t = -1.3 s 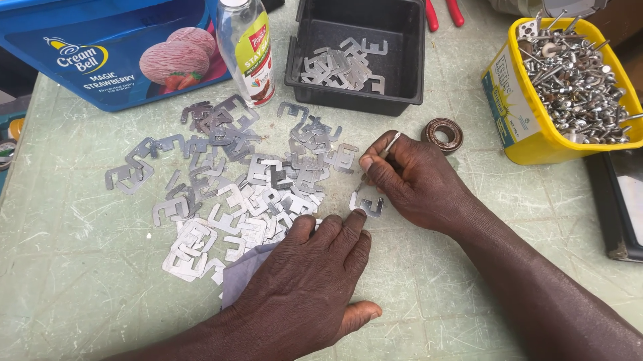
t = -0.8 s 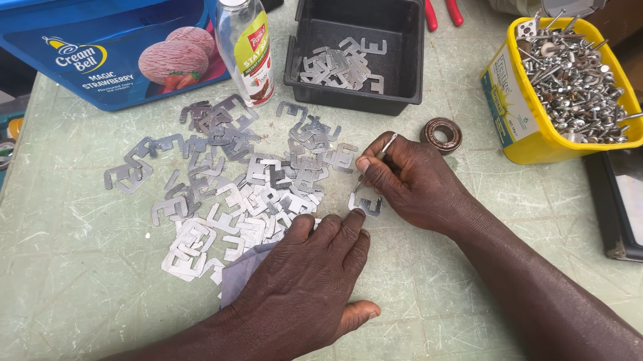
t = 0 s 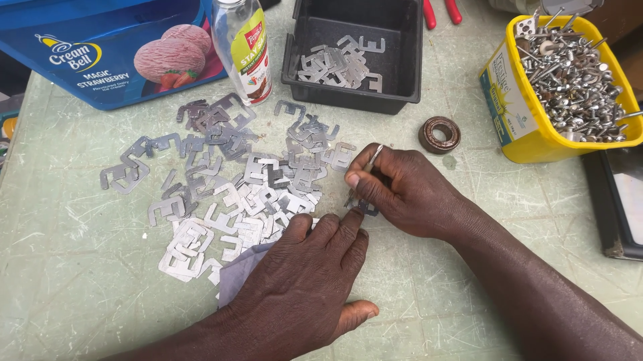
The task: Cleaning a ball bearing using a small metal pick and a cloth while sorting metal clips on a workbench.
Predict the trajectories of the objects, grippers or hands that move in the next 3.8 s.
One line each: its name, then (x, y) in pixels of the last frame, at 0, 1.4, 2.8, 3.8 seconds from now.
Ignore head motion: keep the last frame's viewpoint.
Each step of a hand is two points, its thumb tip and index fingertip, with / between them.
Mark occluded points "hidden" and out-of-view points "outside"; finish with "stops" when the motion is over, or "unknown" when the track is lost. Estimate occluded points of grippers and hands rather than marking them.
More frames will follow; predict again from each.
small metal pick: (365, 172) (386, 161) stops
E-shaped metal clip: (362, 205) (350, 199) stops
purple-grey cloth: (244, 273) (286, 268) stops
left hand: (376, 310)/(360, 231) (371, 293)/(352, 219) stops
right hand: (350, 178)/(352, 182) (373, 163)/(373, 170) stops

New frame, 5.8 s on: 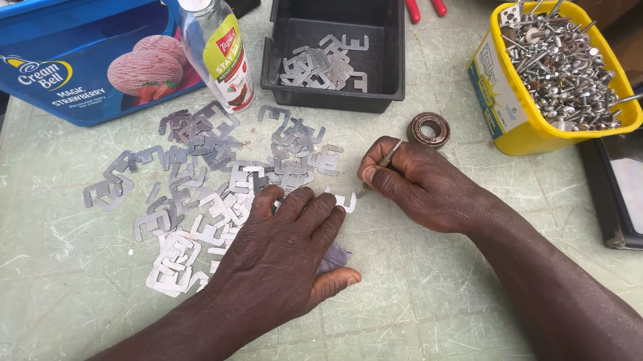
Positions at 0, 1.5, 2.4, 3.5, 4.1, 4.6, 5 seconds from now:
right hand: (365, 172)/(367, 187) (360, 179)/(365, 189) (360, 183)/(363, 193) (353, 168)/(356, 177) stops

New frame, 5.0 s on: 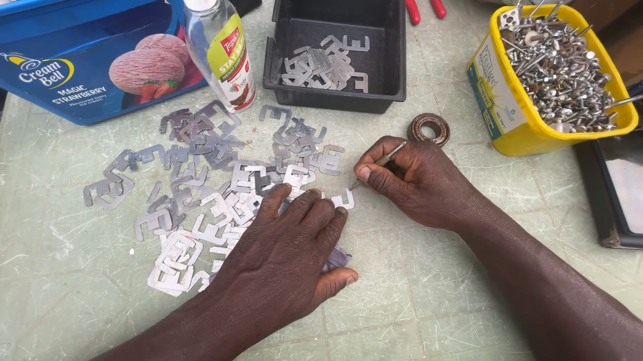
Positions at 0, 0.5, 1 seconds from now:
left hand: (355, 277)/(340, 214) (355, 278)/(340, 214) (345, 285)/(334, 234)

